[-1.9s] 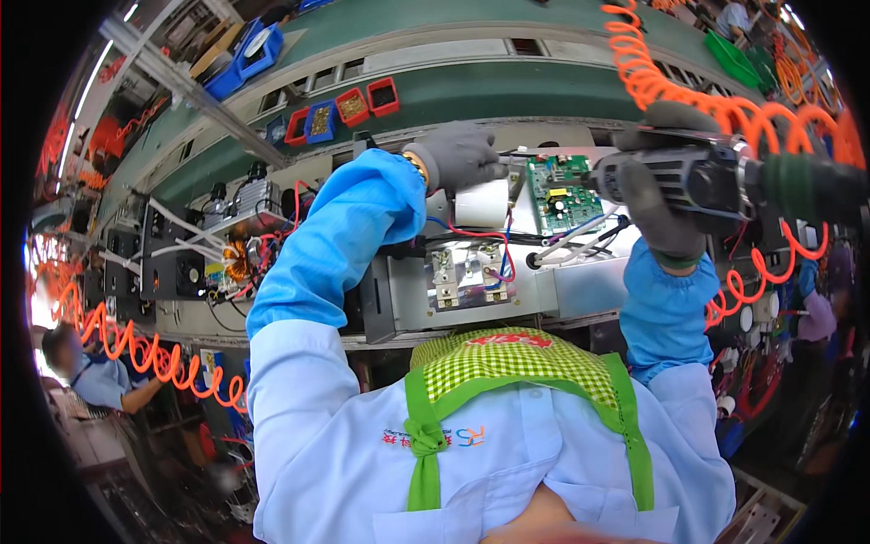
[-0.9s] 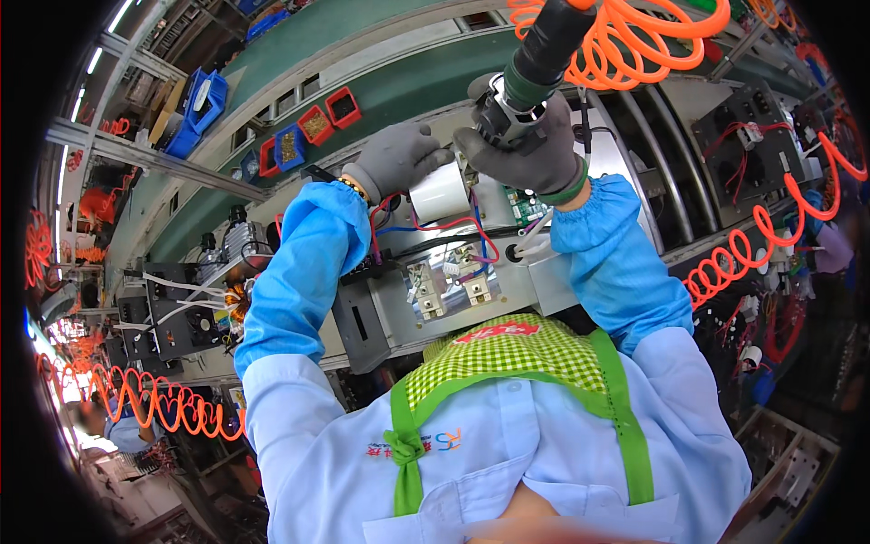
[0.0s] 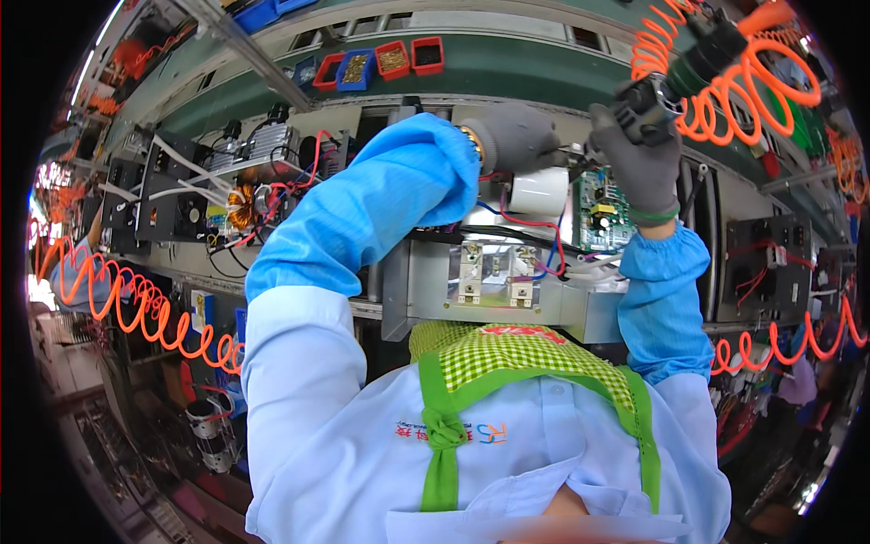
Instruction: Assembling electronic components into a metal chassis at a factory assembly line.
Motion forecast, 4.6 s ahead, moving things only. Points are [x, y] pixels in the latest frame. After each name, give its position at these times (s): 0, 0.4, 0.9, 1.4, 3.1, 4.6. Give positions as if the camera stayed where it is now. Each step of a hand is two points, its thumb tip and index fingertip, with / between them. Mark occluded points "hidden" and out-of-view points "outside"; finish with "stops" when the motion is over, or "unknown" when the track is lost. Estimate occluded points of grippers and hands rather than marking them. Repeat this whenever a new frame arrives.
pneumatic screwdriver: [659, 98] [658, 103] [661, 126] [781, 182] [580, 103] hidden
left hand: [561, 160]/[538, 150] [563, 159]/[535, 152] [563, 161]/[540, 152] [493, 74]/[510, 71] [505, 160]/[511, 153] [504, 152]/[500, 138]
right hand: [595, 116]/[612, 91] [603, 106]/[623, 85] [603, 125]/[620, 100] [828, 191]/[832, 132] [519, 128]/[529, 84] unknown

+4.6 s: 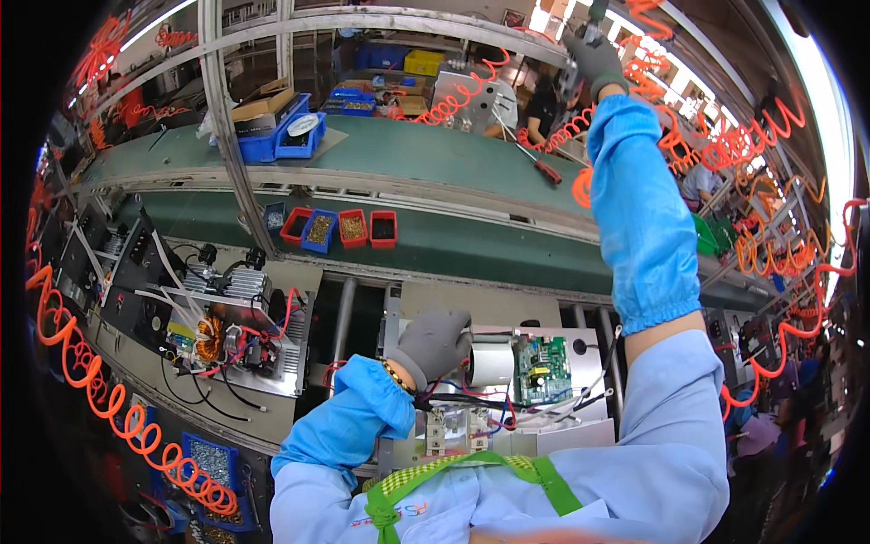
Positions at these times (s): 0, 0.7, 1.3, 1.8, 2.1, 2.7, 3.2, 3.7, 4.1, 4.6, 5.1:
pneumatic screwdriver: [576, 65] [497, 64] [497, 64] hidden hidden hidden hidden hidden hidden hidden hidden
left hand: [469, 334]/[464, 322] [465, 339]/[466, 332] [509, 507]/[505, 504] [448, 496]/[471, 484] [443, 479]/[467, 464] [458, 492]/[472, 473] [531, 480]/[537, 461] [577, 434]/[576, 423] [576, 438]/[576, 426] [566, 453]/[569, 440] [555, 444]/[556, 434]
right hand: [560, 37]/[575, 40] [555, 500]/[558, 466] [486, 511]/[482, 513] outside outside [418, 521]/[412, 523] [484, 515]/[475, 511] [503, 521]/[505, 510] [603, 463]/[603, 450] [581, 441]/[579, 433] [559, 448]/[562, 440]

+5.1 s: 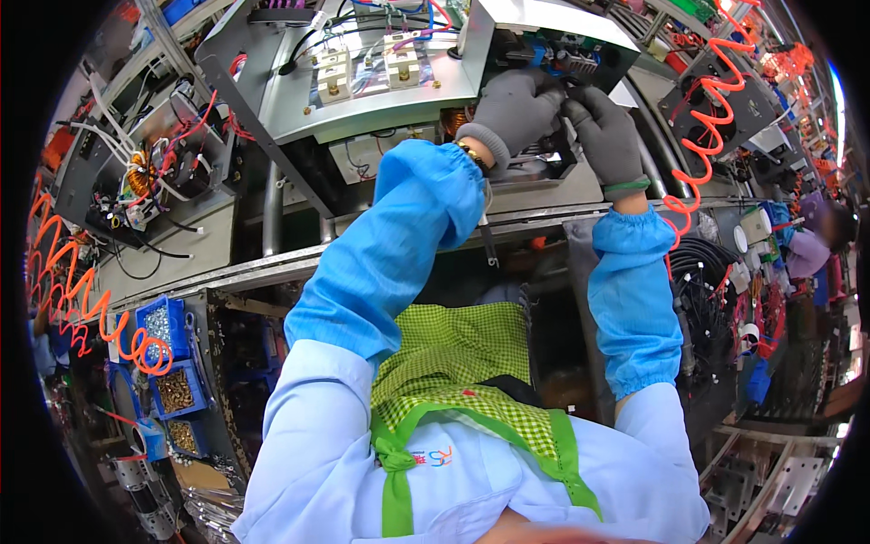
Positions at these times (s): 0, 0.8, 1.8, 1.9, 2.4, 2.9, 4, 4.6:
black wire with white connector: hidden hidden hidden hidden hidden hidden [595, 99] [587, 40]
left hand: [559, 93]/[557, 93] [522, 35]/[512, 27] outside outside outside outside outside outside
right hand: [570, 107]/[572, 100] [573, 75]/[583, 72] [578, 71]/[585, 73] [575, 74]/[586, 76] [576, 71]/[585, 73] [575, 81]/[581, 68] [610, 91]/[600, 77] [576, 55]/[565, 42]

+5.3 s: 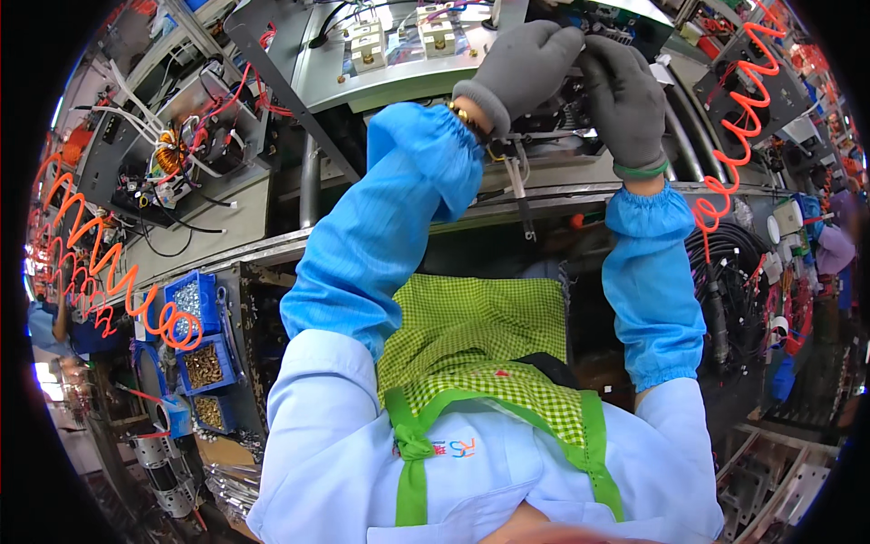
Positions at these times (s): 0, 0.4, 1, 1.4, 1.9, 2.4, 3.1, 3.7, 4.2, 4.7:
black wire with white connector: [585, 44] [586, 40] hidden hidden hidden hidden hidden [657, 54] [655, 61] [544, 97]
left hand: [579, 35]/[573, 51] [580, 43]/[565, 42] outside outside outside outside outside outside outside [553, 114]/[552, 88]
right hand: [589, 59]/[589, 40] [592, 53]/[594, 37] [609, 21]/[614, 23] [600, 2]/[612, 8] outside outside outside [640, 48]/[649, 52] [636, 52]/[626, 38] [548, 120]/[553, 110]

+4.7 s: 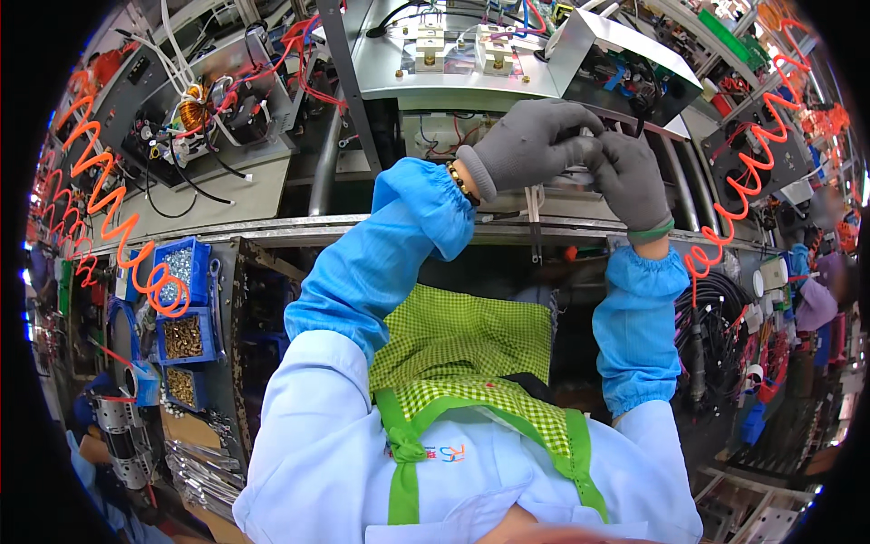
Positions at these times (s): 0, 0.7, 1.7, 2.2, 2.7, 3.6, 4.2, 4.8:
metal chassis with circuit board and white capacitor: [489, 82] [489, 82] [489, 82] [489, 82] [526, 84] [704, 113] [743, 123] [703, 105]
metal chassis with copper coil and loose cables: [197, 106] [197, 106] [197, 106] [197, 106] [197, 106] [197, 106] [197, 106] [211, 91]
beige pallet board: [564, 204] [564, 204] [564, 204] [564, 204] [549, 197] [649, 200] [673, 209] [630, 97]
black wire with white connector: [587, 133] [588, 105] hidden hidden hidden hidden hidden hidden
left hand: [596, 149]/[596, 126] [589, 84]/[561, 115] [586, 28]/[572, 19] [593, 65]/outside [351, 63]/[366, 42] [672, 147]/[648, 73] [717, 168]/[708, 109] [298, 131]/[269, 121]
right hand: [587, 154]/[591, 145] [592, 122]/[598, 114] [589, 88]/[605, 86] [606, 104]/[622, 91] [683, 276]/[713, 268] [698, 327]/[702, 335] [681, 327]/[690, 333] [726, 289]/[734, 284]

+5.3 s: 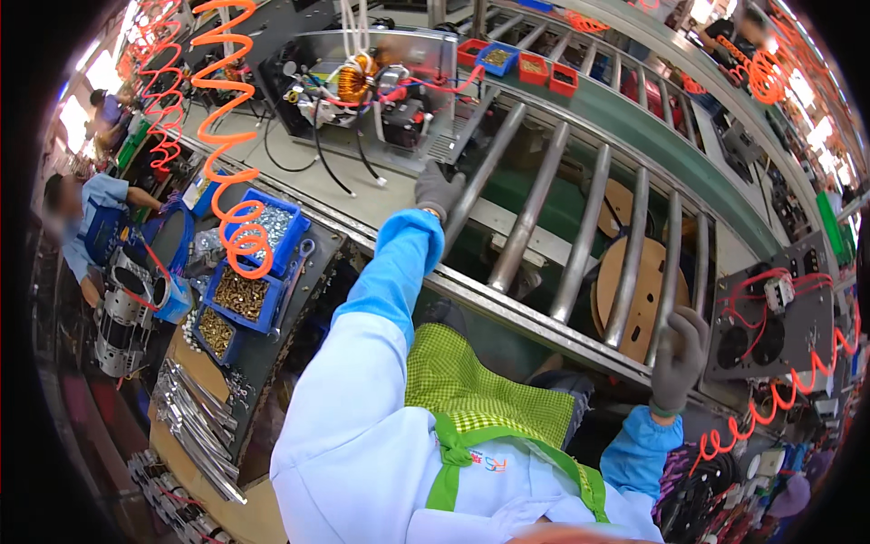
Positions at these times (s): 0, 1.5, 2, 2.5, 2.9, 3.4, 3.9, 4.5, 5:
metal chassis with copper coil and loose cables: [367, 92] [597, 185] [606, 183] [622, 197] [608, 185] [606, 182] [601, 190] [611, 190] [607, 186]
beige pallet board: [347, 184] [552, 283] [541, 274] stops
left hand: [464, 176]/[429, 163] [547, 149]/[539, 140] [579, 87]/[587, 82] [531, 127]/[543, 113] [479, 139]/[501, 113] [525, 79]/[536, 55] [516, 94]/[522, 82] [510, 94]/[512, 87] [544, 96]/[557, 86]
right hand: [669, 332]/[676, 318] [673, 279]/[691, 265] [675, 279]/[692, 267] [684, 296]/[699, 286] [692, 270]/[717, 260] [745, 221]/[744, 208] [709, 160]/[707, 155] [707, 239]/[707, 228] [737, 172]/[733, 157]

